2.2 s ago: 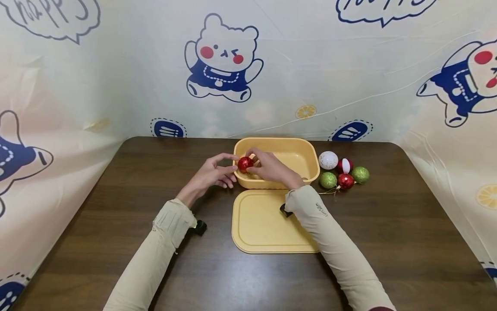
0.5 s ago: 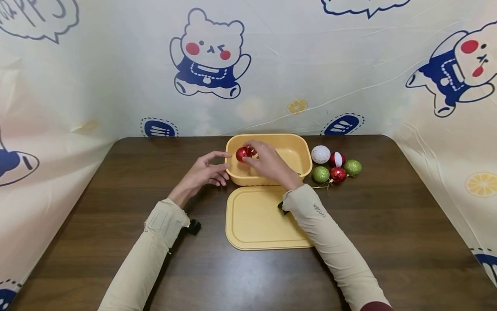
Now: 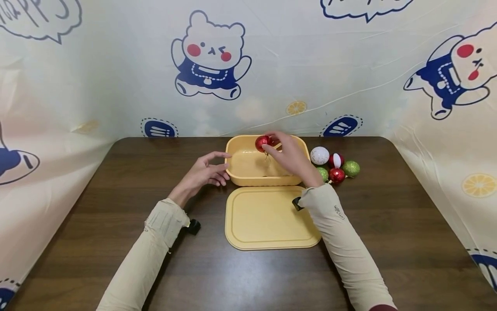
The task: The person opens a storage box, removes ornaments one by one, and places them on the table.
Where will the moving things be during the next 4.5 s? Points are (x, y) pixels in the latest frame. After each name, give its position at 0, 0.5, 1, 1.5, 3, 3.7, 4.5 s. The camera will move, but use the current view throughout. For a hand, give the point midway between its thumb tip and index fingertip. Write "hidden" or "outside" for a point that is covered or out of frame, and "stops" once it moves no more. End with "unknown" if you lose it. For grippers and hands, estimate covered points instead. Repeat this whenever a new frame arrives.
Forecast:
large shiny red ball ornament: (262, 143) (270, 138) (273, 138) (284, 142) (348, 166) (352, 180) (354, 186)
right hand: (256, 141) (264, 135) (267, 135) (278, 139) (343, 166) (346, 179) (347, 176)

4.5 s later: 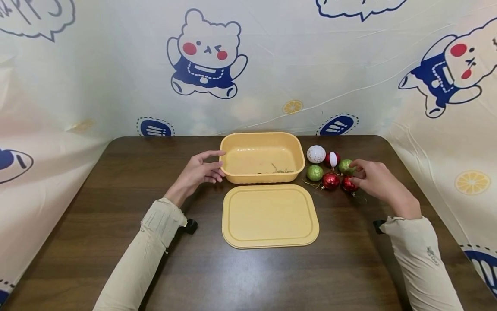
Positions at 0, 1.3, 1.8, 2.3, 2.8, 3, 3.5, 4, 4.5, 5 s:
small gold ball ornament: hidden hidden hidden (279, 172) (281, 170) (280, 166) (280, 157) (282, 154) (286, 155) (297, 156)
right hand: (343, 174) (286, 155) (273, 168) (270, 171) (269, 169) (272, 166) (274, 156) (276, 152) (280, 154) (292, 154)

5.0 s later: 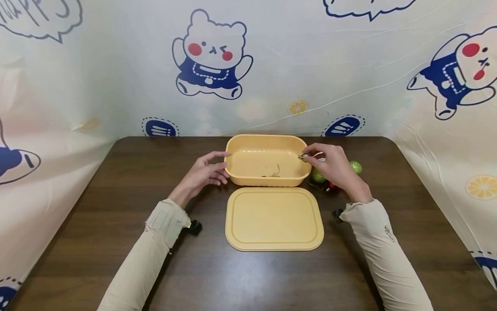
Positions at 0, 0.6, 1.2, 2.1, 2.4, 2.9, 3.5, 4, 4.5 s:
small gold ball ornament: (302, 157) (320, 156) (331, 166) stops
right hand: (297, 156) (314, 156) (324, 163) (323, 161) (319, 161) (309, 159) (280, 159) (270, 173) (265, 174)

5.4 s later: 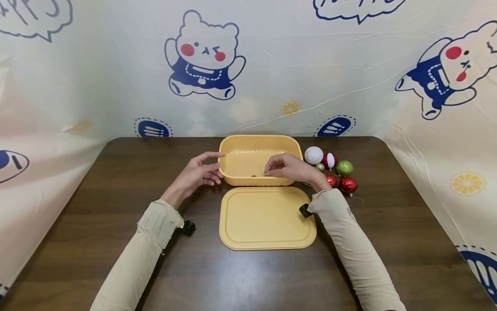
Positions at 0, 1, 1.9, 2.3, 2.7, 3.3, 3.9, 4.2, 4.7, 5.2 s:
small gold ball ornament: (267, 173) (278, 158) (289, 156) (297, 152) (304, 151) (320, 156) (330, 163) (329, 167) (330, 172) (330, 172)
small dark red ball ornament: (254, 176) (274, 165) (269, 176) stops
right hand: (260, 174) (272, 154) (281, 155) (288, 151) (299, 150) (313, 155) (325, 163) (324, 165) (325, 165) (318, 164)

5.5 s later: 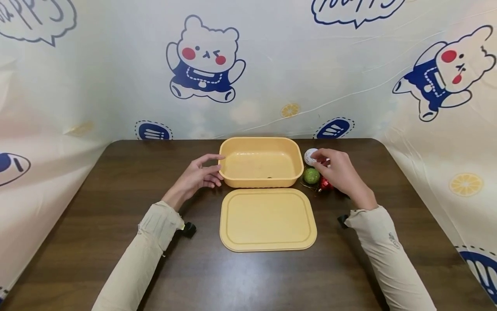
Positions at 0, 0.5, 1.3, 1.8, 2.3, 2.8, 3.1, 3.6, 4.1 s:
small dark red ball ornament: (269, 178) (269, 178) (262, 173) (263, 168) (271, 161) (287, 161) (299, 160) (327, 158) (329, 162)
right hand: (305, 161) (276, 161) (251, 176) (253, 171) (261, 163) (278, 162) (290, 160) (319, 158) (322, 162)

